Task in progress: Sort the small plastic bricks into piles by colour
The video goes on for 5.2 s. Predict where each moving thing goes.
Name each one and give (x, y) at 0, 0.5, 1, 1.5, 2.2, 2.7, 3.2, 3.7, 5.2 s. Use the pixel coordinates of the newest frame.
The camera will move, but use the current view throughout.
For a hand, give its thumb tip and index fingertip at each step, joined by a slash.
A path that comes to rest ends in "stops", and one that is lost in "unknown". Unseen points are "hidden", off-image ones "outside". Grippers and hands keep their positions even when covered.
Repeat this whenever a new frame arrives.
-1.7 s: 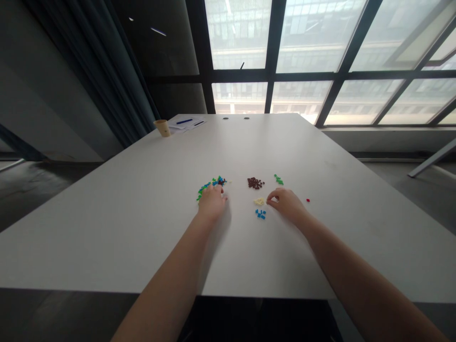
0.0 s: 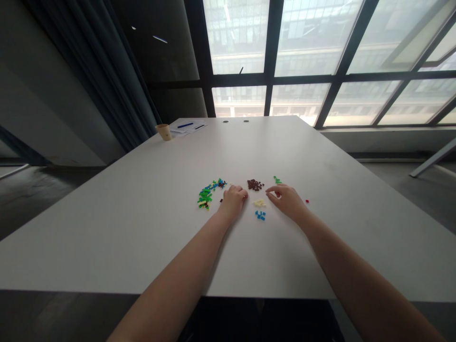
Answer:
small dark brown brick: (221, 200) (221, 200) (221, 200) hidden hidden (248, 193) (254, 197) (252, 195) hidden
left hand: (244, 197)/(249, 199) (252, 194)/(254, 192) (255, 195)/(255, 192) (245, 193)/(248, 188) (219, 198)/(224, 198) (251, 198)/(247, 191) (255, 199)/(254, 189) (252, 196)/(253, 189) (210, 200)/(214, 199)
right hand: (269, 194)/(266, 193) (269, 192)/(264, 191) (268, 191)/(262, 188) (263, 192)/(260, 191) (270, 185)/(268, 183) (263, 193)/(259, 189) (257, 199)/(253, 196) (257, 201)/(253, 194) (280, 186)/(280, 186)

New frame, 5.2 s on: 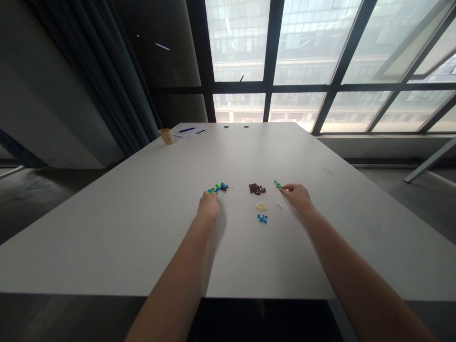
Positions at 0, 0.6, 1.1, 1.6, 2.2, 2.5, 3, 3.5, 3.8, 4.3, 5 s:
small green brick: hidden hidden (221, 201) (221, 201) (221, 201) (221, 201) (221, 201) (221, 201) (227, 201) (236, 200) (250, 198)
left hand: (215, 203)/(218, 202) (235, 196)/(234, 192) (254, 199)/(249, 193) (256, 198)/(254, 195) (254, 198)/(253, 194) (256, 198)/(254, 195) (258, 200)/(256, 197) (249, 197)/(248, 193) (228, 200)/(229, 197) (223, 204)/(226, 201) (252, 199)/(247, 193)
right hand: (281, 190)/(281, 190) (278, 191)/(276, 192) (259, 202)/(254, 198) (259, 202)/(255, 198) (260, 202)/(255, 196) (260, 202)/(255, 198) (256, 204)/(254, 204) (265, 196)/(265, 197) (267, 194)/(267, 197) (281, 185)/(283, 189) (264, 198)/(261, 194)

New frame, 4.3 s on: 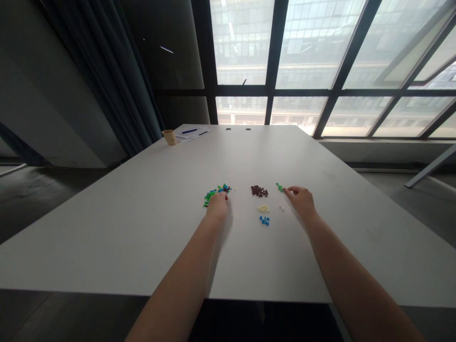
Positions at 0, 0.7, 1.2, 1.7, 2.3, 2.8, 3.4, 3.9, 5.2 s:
small green brick: (240, 201) (254, 199) (262, 201) (261, 202) (287, 190) (286, 191) hidden hidden hidden
small cream brick: hidden hidden hidden hidden hidden hidden hidden (262, 200) (270, 207)
left hand: (226, 205)/(229, 202) (256, 200)/(250, 194) (261, 201)/(261, 198) (263, 202)/(262, 199) (225, 204)/(228, 201) (220, 202)/(224, 202) (245, 201)/(248, 198) (264, 200)/(257, 193) (230, 202)/(229, 195)
right hand: (284, 188)/(285, 192) (268, 200)/(265, 196) (263, 204)/(260, 199) (263, 205)/(259, 199) (290, 191)/(289, 189) (290, 186)/(289, 189) (280, 192)/(279, 195) (265, 202)/(263, 199) (273, 207)/(272, 206)

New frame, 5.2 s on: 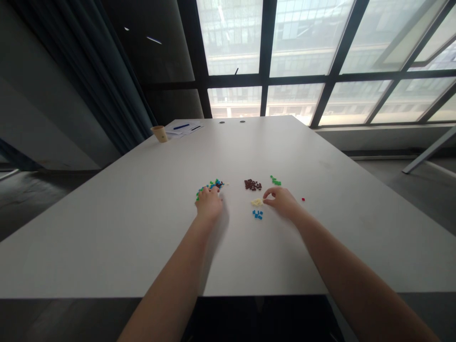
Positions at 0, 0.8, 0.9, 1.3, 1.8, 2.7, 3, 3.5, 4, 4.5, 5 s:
small cream brick: hidden hidden hidden hidden hidden (251, 196) (253, 196) (252, 198) (262, 202) hidden hidden
left hand: (220, 198)/(219, 191) (213, 200)/(220, 196) (213, 198)/(221, 194) (212, 198)/(220, 193) (227, 193)/(229, 187) (250, 195)/(245, 190) (252, 197)/(249, 190) (252, 199)/(253, 190) (223, 198)/(220, 194) (211, 202)/(215, 199) (224, 196)/(228, 196)
right hand: (265, 201)/(264, 200) (269, 190)/(267, 190) (269, 189)/(268, 189) (268, 189)/(266, 190) (267, 190)/(265, 191) (261, 191)/(257, 191) (256, 197)/(252, 195) (255, 200)/(252, 200) (266, 203)/(265, 202) (273, 189)/(272, 190) (270, 189)/(270, 191)

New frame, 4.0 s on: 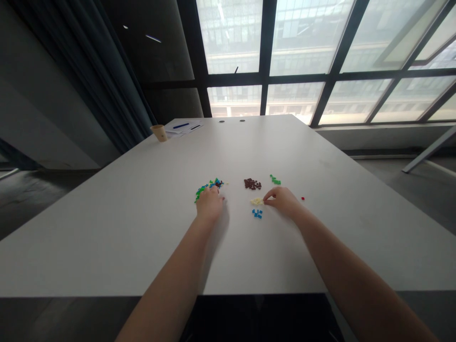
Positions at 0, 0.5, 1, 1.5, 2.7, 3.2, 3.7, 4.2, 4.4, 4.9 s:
small green brick: hidden hidden hidden hidden (252, 198) (253, 195) (285, 180) (281, 181) stops
small green brick: hidden hidden hidden hidden (216, 198) (216, 198) hidden hidden hidden (246, 193)
left hand: (223, 197)/(220, 193) (211, 201)/(215, 198) (224, 195)/(228, 195) (230, 195)/(233, 194) (255, 201)/(250, 199) (253, 197)/(250, 196) (220, 197)/(222, 191) (215, 198)/(221, 196) (217, 196)/(223, 193) (245, 195)/(247, 182)
right hand: (266, 202)/(265, 201) (273, 188)/(273, 189) (270, 188)/(270, 190) (268, 190)/(267, 192) (263, 190)/(260, 191) (254, 198)/(251, 196) (288, 178)/(287, 178) (290, 182)/(288, 182) (284, 180)/(282, 180) (252, 196)/(249, 192)

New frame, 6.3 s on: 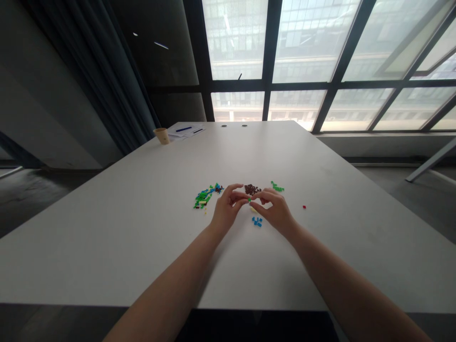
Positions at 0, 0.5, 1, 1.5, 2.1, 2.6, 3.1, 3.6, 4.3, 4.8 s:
small green brick: (249, 199) (249, 200) (277, 183) (285, 187) (282, 186) (282, 186) (282, 186) (282, 186) (282, 186) hidden
small yellow brick: hidden hidden hidden hidden hidden hidden (242, 199) (249, 198) (252, 198) (265, 193)
left hand: (248, 200)/(243, 188) (247, 200)/(242, 187) (232, 194)/(232, 187) (213, 201)/(218, 200) (207, 201)/(211, 199) (215, 194)/(215, 190) (242, 195)/(236, 196) (246, 194)/(243, 196) (242, 191)/(254, 198) (228, 192)/(230, 190)
right hand: (251, 203)/(251, 201) (252, 202)/(251, 198) (278, 186)/(277, 185) (288, 187)/(287, 187) (290, 190)/(286, 188) (292, 187)/(288, 186) (266, 194)/(260, 193) (254, 201)/(251, 199) (261, 200)/(254, 195) (267, 195)/(265, 195)

